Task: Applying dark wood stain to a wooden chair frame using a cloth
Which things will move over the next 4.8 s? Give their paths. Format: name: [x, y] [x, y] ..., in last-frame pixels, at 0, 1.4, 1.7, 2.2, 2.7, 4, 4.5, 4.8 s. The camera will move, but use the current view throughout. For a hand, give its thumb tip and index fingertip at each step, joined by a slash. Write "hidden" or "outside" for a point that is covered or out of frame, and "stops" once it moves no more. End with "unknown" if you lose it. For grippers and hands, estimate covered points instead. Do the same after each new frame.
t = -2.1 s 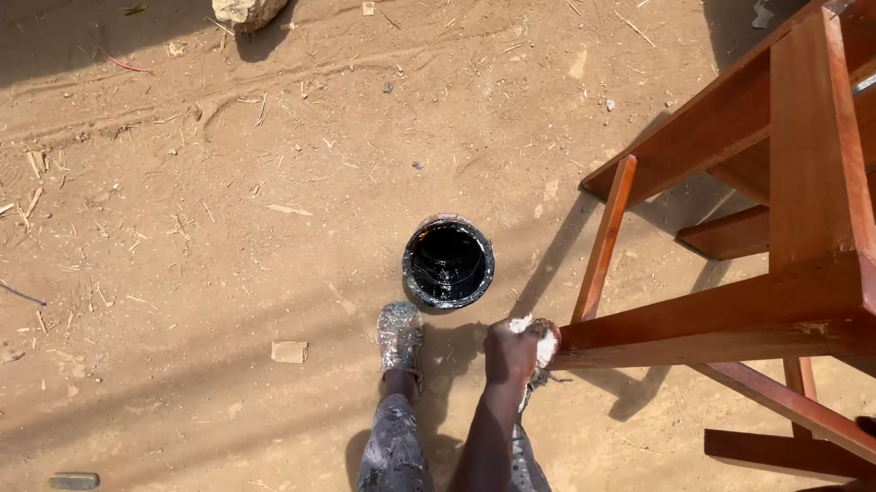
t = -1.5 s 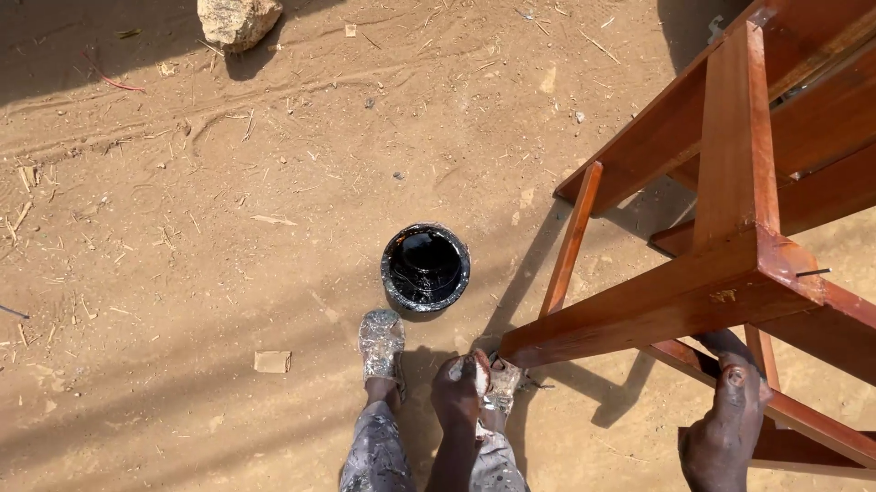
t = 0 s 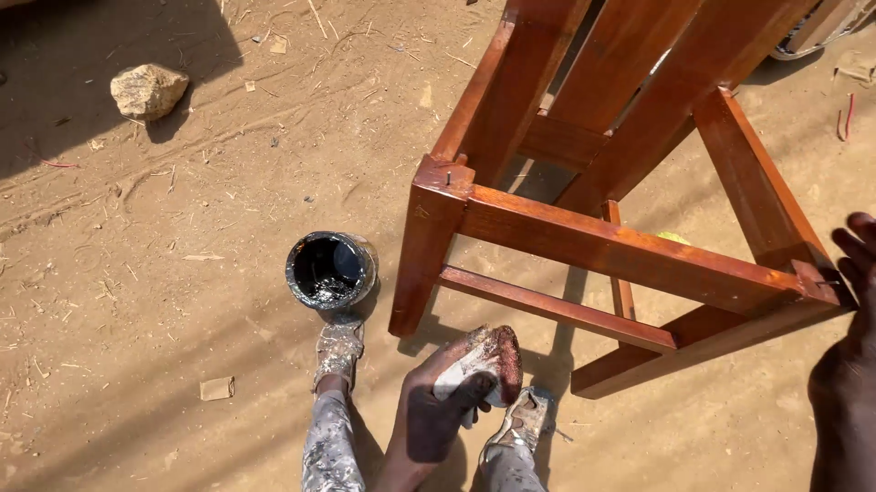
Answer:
stained white cloth: [486, 366] [827, 346] [507, 220] [658, 282] [801, 342] outside [610, 431] [704, 395]
left hand: [483, 376]/[477, 338] [751, 370]/[838, 349] [513, 249]/[518, 210] [570, 215]/[559, 210] [766, 383]/[836, 349] outside [610, 427]/[596, 426] [712, 408]/[707, 404]

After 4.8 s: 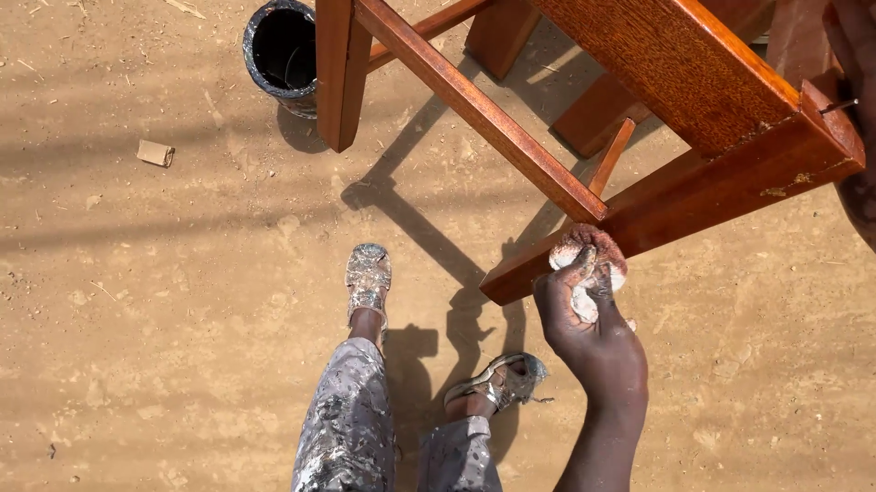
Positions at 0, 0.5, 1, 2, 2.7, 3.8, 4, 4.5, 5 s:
stained white cloth: [590, 265] [348, 284] [220, 176] [288, 137] [285, 132] [289, 278] [250, 276] [313, 182] [297, 216]
can of dark wood stain: [285, 53] [285, 53] [285, 53] [285, 53] [296, 60] [297, 193] [306, 194] stops
left hand: [592, 284]/[587, 273] [348, 277]/[334, 262] [210, 163]/[208, 163] [276, 106]/[269, 118] [277, 116]/[292, 112] [287, 248]/[290, 254] [253, 250]/[261, 247] [299, 185]/[304, 187] [296, 182]/[298, 193]

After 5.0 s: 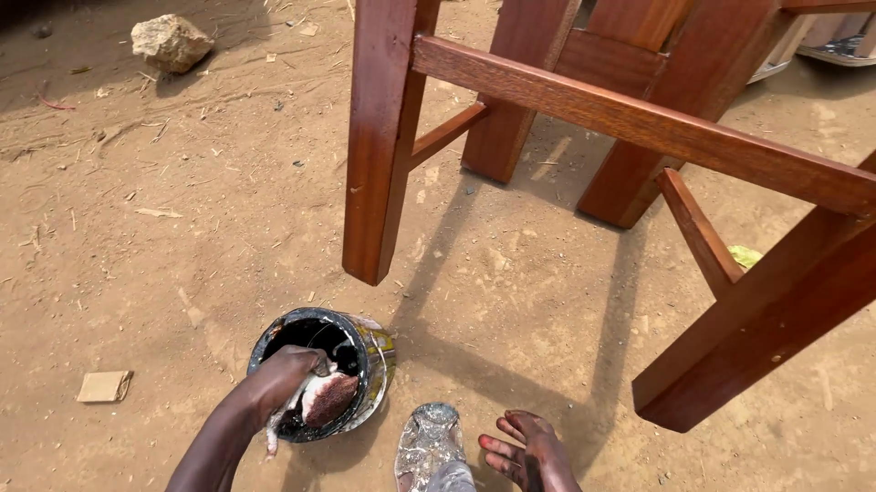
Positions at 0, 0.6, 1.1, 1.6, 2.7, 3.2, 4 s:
stained white cloth: [322, 399] [754, 227] [718, 282] [725, 314] [815, 415] outside hidden
left hand: [316, 348]/[316, 367] [765, 215]/[764, 199] [731, 273]/[716, 264] [727, 300]/[714, 289] [789, 390]/[829, 398] outside unknown
right hand: [518, 410]/[512, 414] [747, 438]/[678, 421] [769, 449]/[683, 423] [818, 454]/[713, 414] [808, 469]/[701, 416] [802, 475]/[699, 421] [766, 458]/[675, 406]

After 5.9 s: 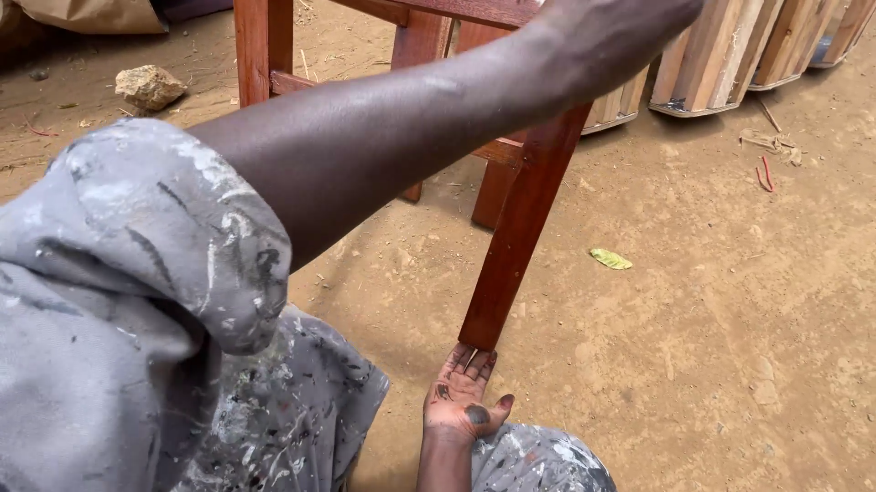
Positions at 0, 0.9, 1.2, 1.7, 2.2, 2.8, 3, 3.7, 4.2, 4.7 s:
stained white cloth: hidden [227, 317] [240, 327] [250, 294] [470, 155] [382, 112] [266, 92] [321, 174] [280, 239] [277, 262]
right hand: [511, 398]/[496, 356] [297, 333]/[279, 337] [300, 321]/[286, 334] [352, 304]/[332, 316] [460, 247]/[440, 230] [467, 204]/[430, 173] [449, 196]/[406, 169] [403, 230]/[366, 226] [391, 233]/[351, 232] [397, 242]/[359, 242]

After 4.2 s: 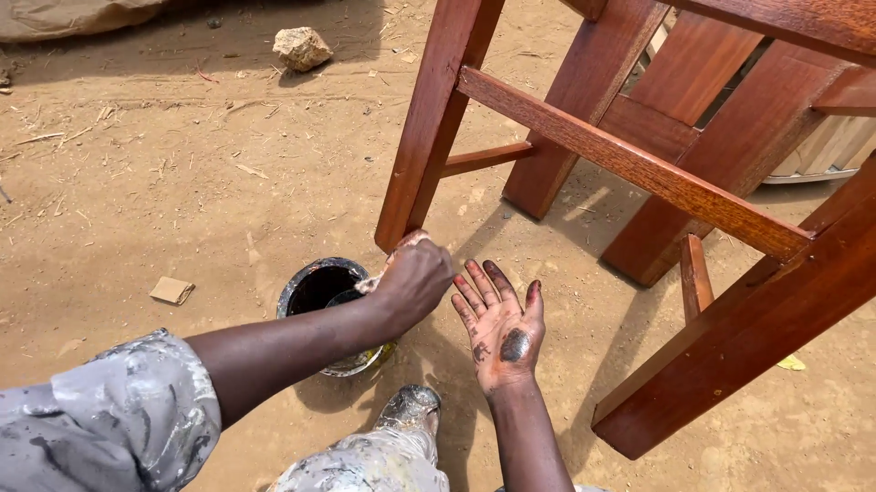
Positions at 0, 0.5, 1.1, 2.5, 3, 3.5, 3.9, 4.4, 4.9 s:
stained white cloth: [408, 249] [396, 269] [285, 277] [254, 161] [321, 97] [360, 59] outside outside outside
can of dark wood stain: [333, 307] [333, 307] [333, 307] [296, 199] [352, 147] [385, 117] [377, 111] stops
wooden chair frame: [650, 137] [650, 137] [650, 137] [650, 137] [650, 137] [650, 137] [784, 68] [763, 57] [807, 14]
left hand: [427, 258]/[424, 257] [418, 281]/[417, 287] [299, 286]/[286, 246] [240, 130]/[194, 159] unknown
right hand: [541, 283]/[487, 263] [544, 294]/[493, 277] [523, 299]/[482, 292] [311, 143]/[292, 160] outside outside outside outside outside

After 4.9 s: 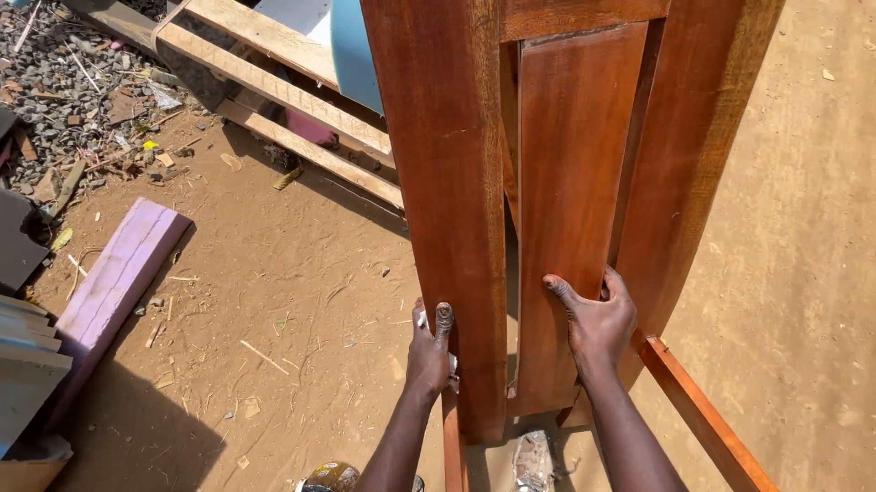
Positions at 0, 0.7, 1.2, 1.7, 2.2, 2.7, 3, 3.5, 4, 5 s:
stained white cloth: [427, 332] [387, 283] [359, 281] [169, 425] outside outside outside outside outside outside
wooden chair frame: [554, 273] [538, 270] [518, 274] [511, 366] stops
left hand: [443, 304]/[430, 296] [438, 276]/[415, 264] [397, 263]/[354, 265] [184, 410]/[178, 418] outside outside outside outside outside outside
right hand: [548, 275]/[584, 269] [515, 293]/[565, 290] [480, 271]/[531, 278] [459, 324]/[493, 310] outside outside outside outside outside outside

